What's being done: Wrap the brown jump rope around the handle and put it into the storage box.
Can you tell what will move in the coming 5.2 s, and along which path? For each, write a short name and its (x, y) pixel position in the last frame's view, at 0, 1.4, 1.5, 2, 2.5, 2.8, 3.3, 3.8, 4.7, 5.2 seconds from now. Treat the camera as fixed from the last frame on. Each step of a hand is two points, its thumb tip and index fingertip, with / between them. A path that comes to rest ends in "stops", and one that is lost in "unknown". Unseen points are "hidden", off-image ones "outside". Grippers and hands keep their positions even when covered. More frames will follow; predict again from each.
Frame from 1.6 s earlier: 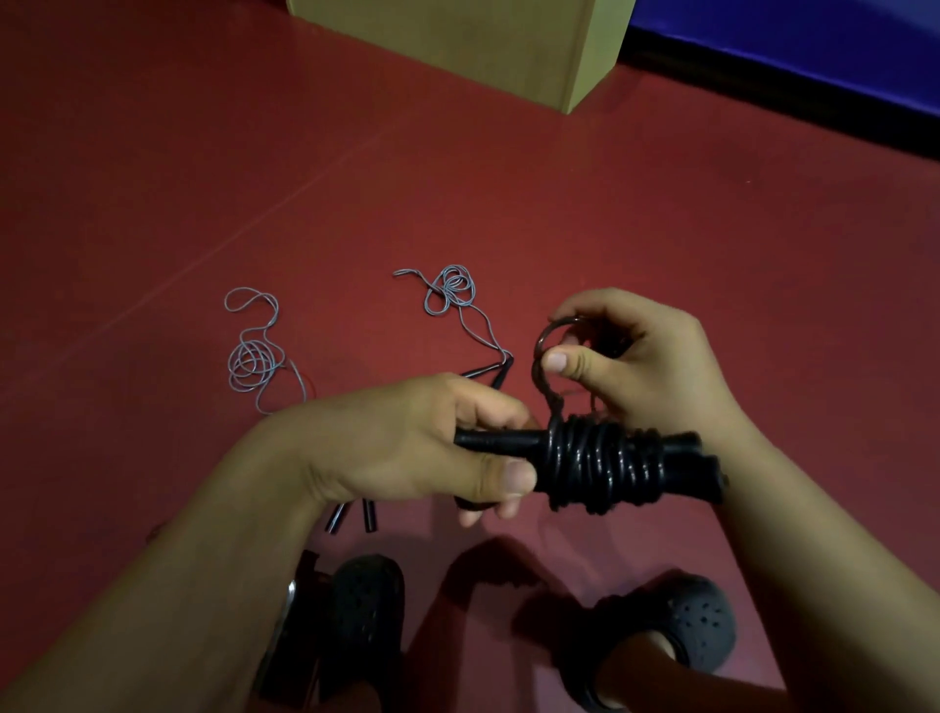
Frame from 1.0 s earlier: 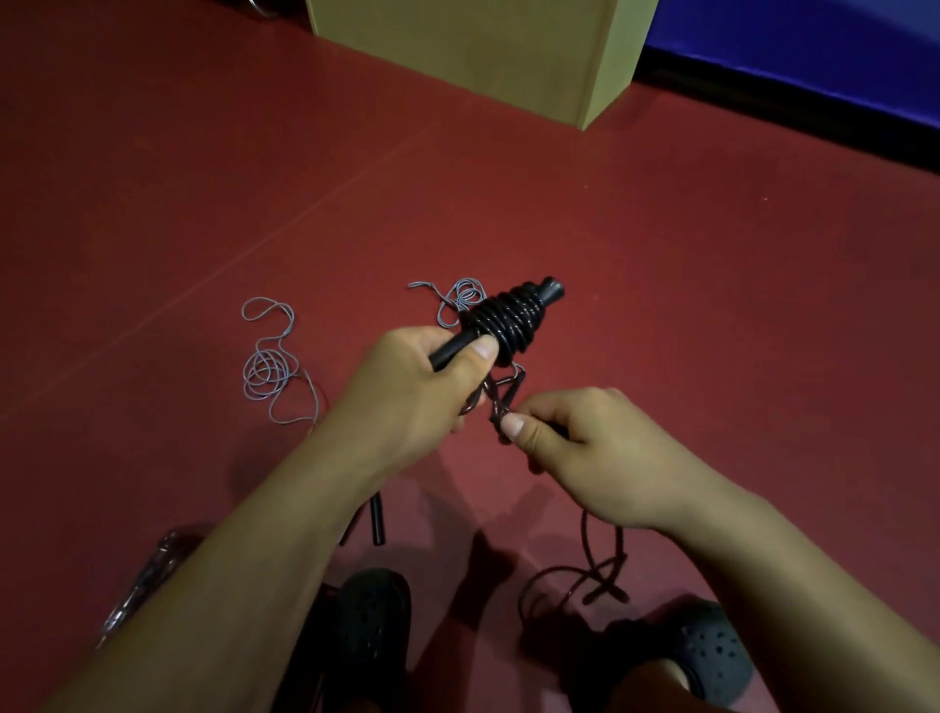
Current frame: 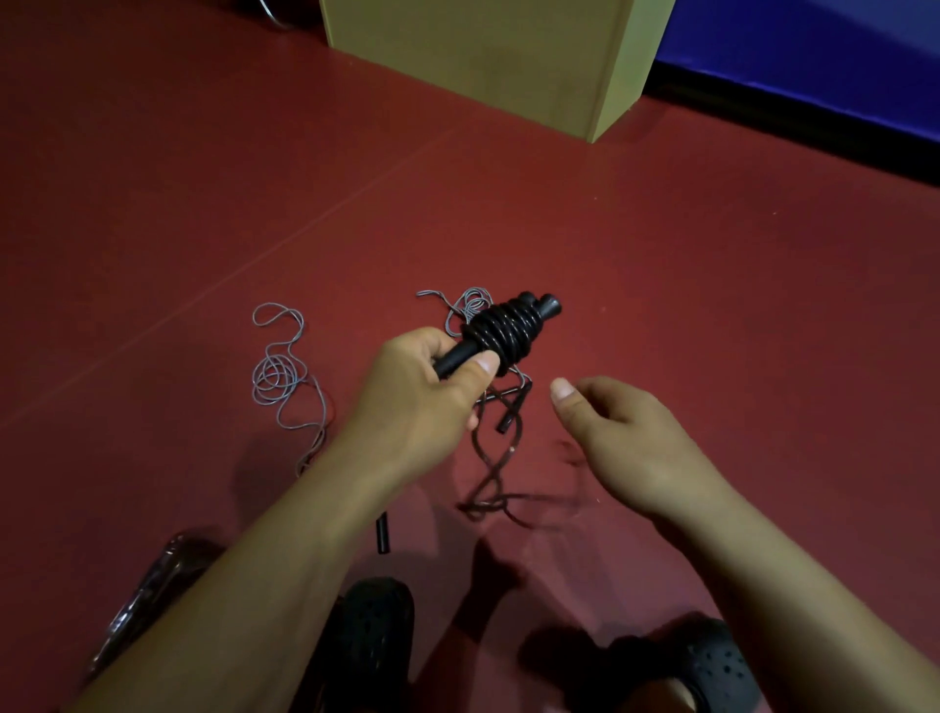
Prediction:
dark brown jump rope: (502, 332) (486, 345) (482, 347) (549, 448) (596, 518) (626, 461) (524, 328) (481, 336) (547, 453) (620, 467)
left hand: (486, 352)/(474, 373) (465, 363)/(448, 379) (461, 368)/(442, 381) (516, 458)/(497, 456) (546, 510)/(531, 507) (558, 462)/(552, 468) (502, 353)/(506, 366) (472, 353)/(459, 358) (521, 444)/(522, 446) (557, 444)/(567, 446)
right hand: (555, 381)/(556, 422) (511, 422)/(537, 457) (514, 425)/(535, 456) (548, 381)/(579, 405) (559, 414)/(571, 414) (577, 380)/(583, 404) (521, 393)/(508, 429) (503, 438)/(505, 455) (559, 409)/(575, 457) (596, 384)/(613, 407)

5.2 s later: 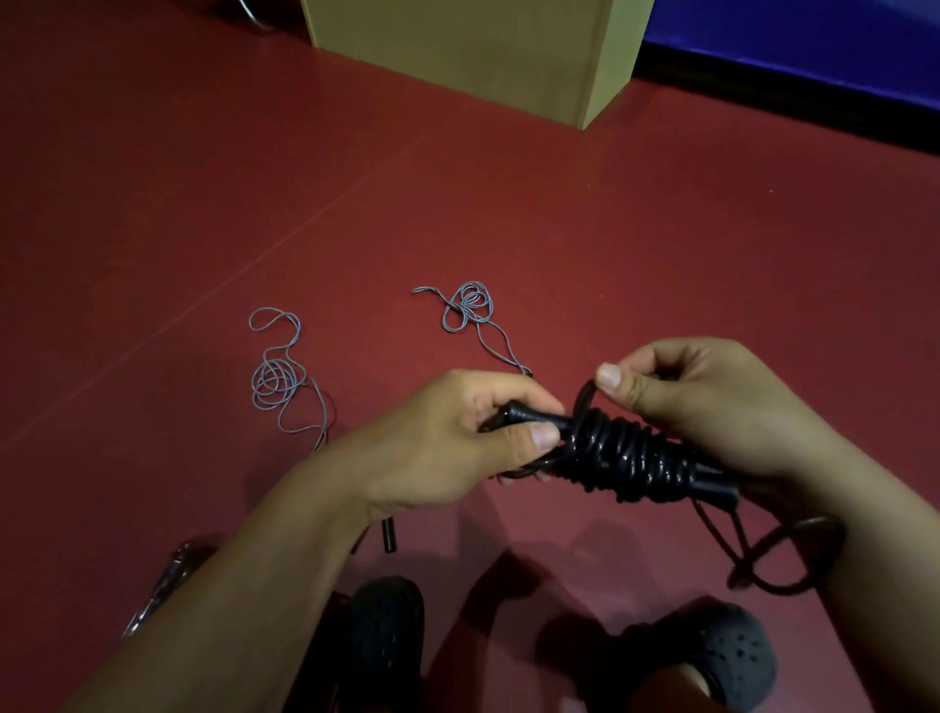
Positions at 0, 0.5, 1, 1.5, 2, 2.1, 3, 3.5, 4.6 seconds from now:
dark brown jump rope: (617, 456) (617, 351) (534, 336) (501, 352) (514, 393) (522, 404) (601, 409) (512, 334) (486, 379)
left hand: (552, 436)/(563, 438) (559, 380)/(545, 393) (498, 346)/(479, 366) (471, 356)/(450, 374) (492, 389)/(485, 397) (497, 392)/(495, 400) (520, 379)/(535, 397) (454, 332)/(474, 350) (455, 348)/(438, 373)
right hand: (588, 372)/(609, 395) (561, 380)/(570, 397) (503, 431)/(489, 423) (515, 471)/(498, 458) (527, 405)/(535, 432) (543, 393)/(531, 417) (577, 414)/(602, 414) (473, 451)/(471, 430) (495, 464)/(489, 449)

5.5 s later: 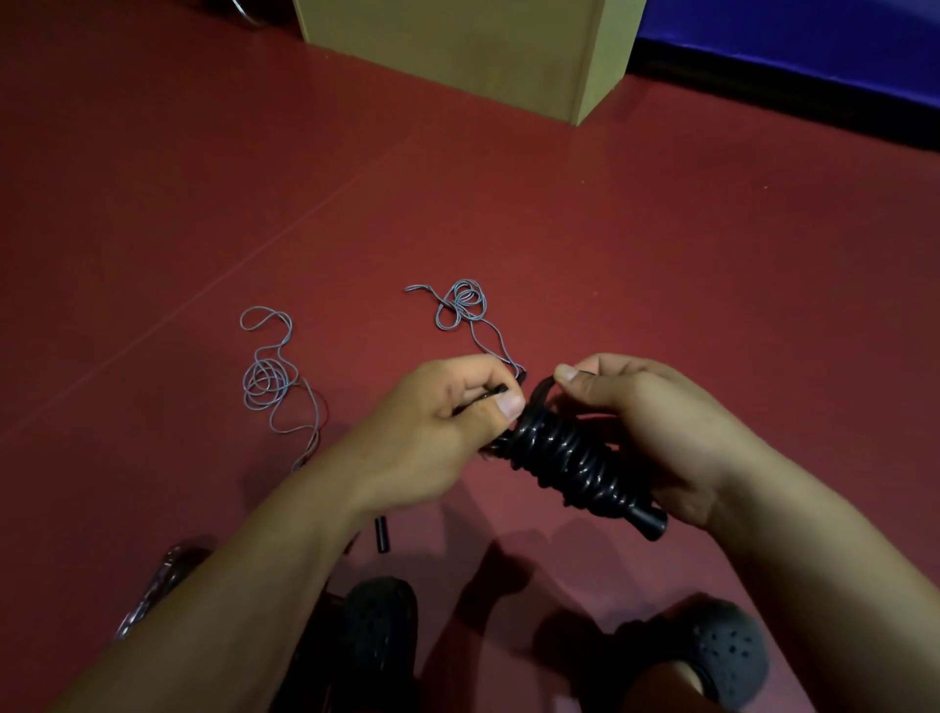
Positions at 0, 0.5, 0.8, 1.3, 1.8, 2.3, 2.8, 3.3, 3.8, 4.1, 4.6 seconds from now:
dark brown jump rope: (568, 459) (604, 390) (591, 384) (508, 397) (511, 414) (518, 389) (498, 374) (477, 409) (494, 430) (496, 443) (505, 477)
left hand: (517, 402)/(517, 427) (529, 328)/(549, 367) (602, 322)/(611, 372) (477, 265)/(550, 390) (573, 366)/(559, 403) (500, 297)/(546, 355) (461, 284)/(538, 371) (471, 272)/(523, 396) (564, 356)/(540, 396) (563, 335)/(558, 420) (581, 404)/(574, 449)
right hand: (547, 377)/(558, 399) (634, 292)/(636, 337) (623, 317)/(612, 352) (570, 351)/(547, 405) (573, 381)/(567, 395) (563, 347)/(564, 372) (509, 370)/(527, 398) (531, 349)/(569, 403) (587, 335)/(593, 371) (586, 361)/(582, 310) (580, 363)/(535, 339)

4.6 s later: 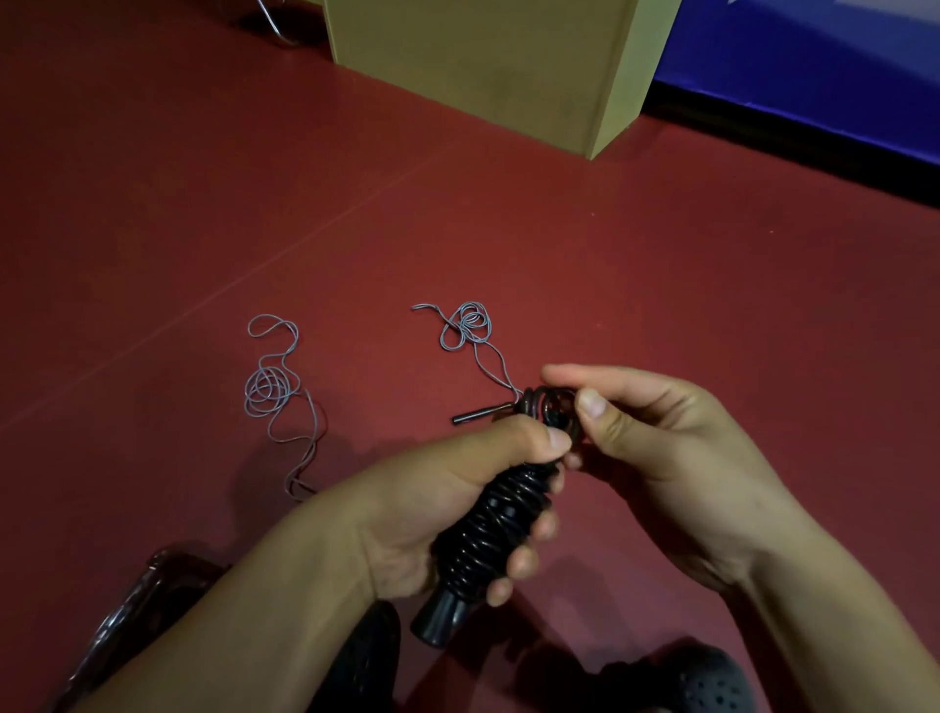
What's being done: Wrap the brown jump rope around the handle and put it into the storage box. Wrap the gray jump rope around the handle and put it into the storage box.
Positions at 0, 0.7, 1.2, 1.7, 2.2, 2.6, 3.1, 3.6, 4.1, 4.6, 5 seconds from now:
dark brown jump rope: (499, 515) (495, 526) (494, 521) (505, 490) (374, 463) (144, 584) outside outside hidden hidden hidden
gray jump rope with black handles: (476, 345) (476, 345) (476, 345) (476, 345) (476, 345) (476, 345) (476, 345) (476, 345) (476, 345) (476, 345) (507, 379)
left hand: (578, 449)/(569, 491) (572, 464)/(566, 501) (581, 465)/(566, 488) (583, 448)/(561, 480) (447, 386)/(437, 446) (192, 542)/(200, 591) outside/(150, 709) outside (280, 534)/(266, 533) (435, 452)/(416, 465) (484, 423)/(463, 406)
right hand: (579, 409)/(537, 380) (551, 424)/(560, 412) (556, 414)/(560, 444) (569, 396)/(563, 413) (439, 338)/(425, 344) (213, 493)/(184, 508) (179, 688)/(181, 711) (200, 685)/(186, 695) (348, 530)/(363, 547) (476, 452)/(485, 468) (503, 439)/(498, 437)

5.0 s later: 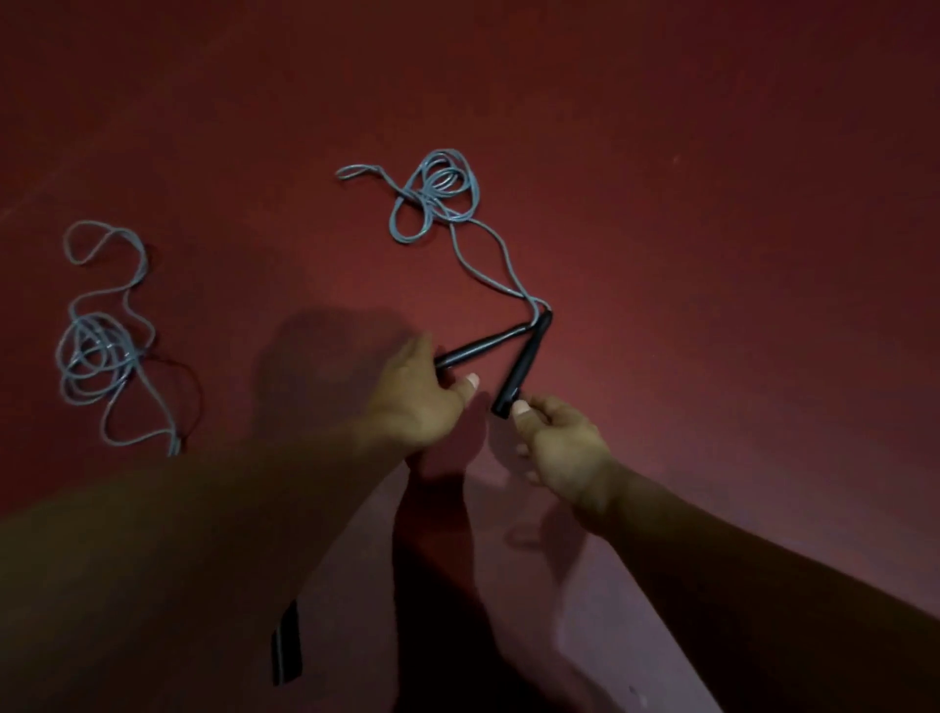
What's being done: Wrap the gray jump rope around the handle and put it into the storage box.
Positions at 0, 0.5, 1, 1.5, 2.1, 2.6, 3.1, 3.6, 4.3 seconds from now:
gray jump rope with black handles: (485, 279) (512, 333) (573, 418) hidden hidden hidden hidden hidden hidden
left hand: (476, 374)/(435, 344) (516, 407)/(510, 411) (546, 494)/(561, 489) unknown
right hand: (515, 401)/(505, 399) (568, 402)/(519, 421) (666, 317)/(626, 298) unknown

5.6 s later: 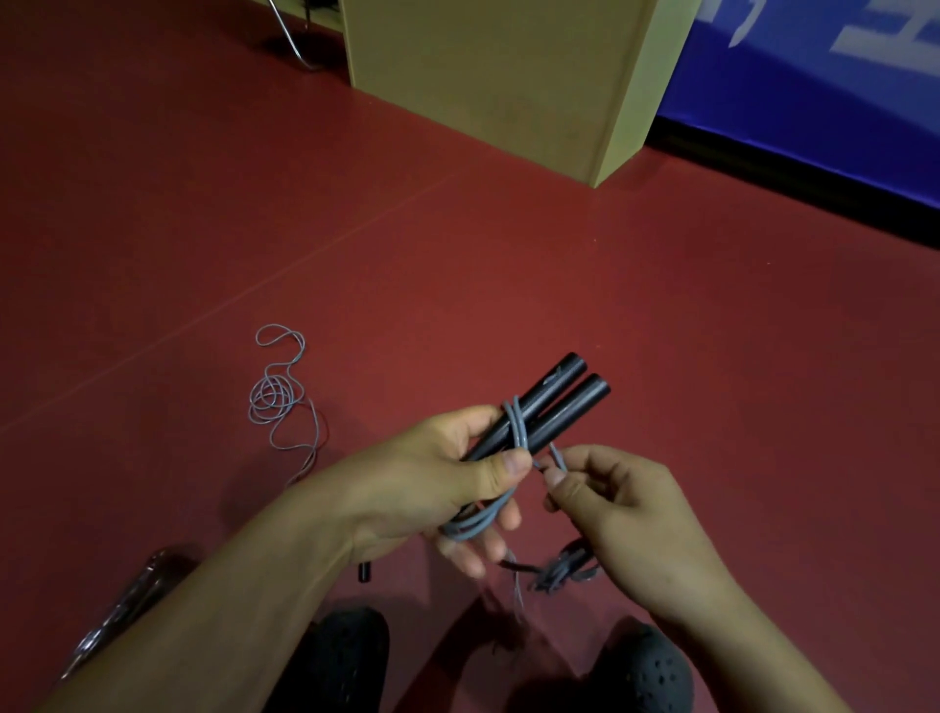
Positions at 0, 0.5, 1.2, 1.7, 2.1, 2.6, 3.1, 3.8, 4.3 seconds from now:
gray jump rope with black handles: (519, 438) (500, 400) (477, 399) (467, 411) (516, 467) (540, 537) (546, 443) (483, 379) (442, 370)
left hand: (537, 457)/(547, 445) (500, 401)/(505, 389) (471, 400)/(464, 415) (454, 415)/(448, 409) (486, 484)/(472, 480) (517, 557)/(509, 559) (533, 457)/(530, 468) (465, 373)/(473, 399) (420, 359)/(423, 401)
right hand: (548, 466)/(549, 496) (543, 448)/(525, 484) (517, 425)/(534, 489) (555, 456)/(542, 455) (549, 439)/(539, 458) (556, 452)/(576, 442) (549, 452)/(565, 479) (580, 422)/(550, 435) (610, 419)/(608, 420)

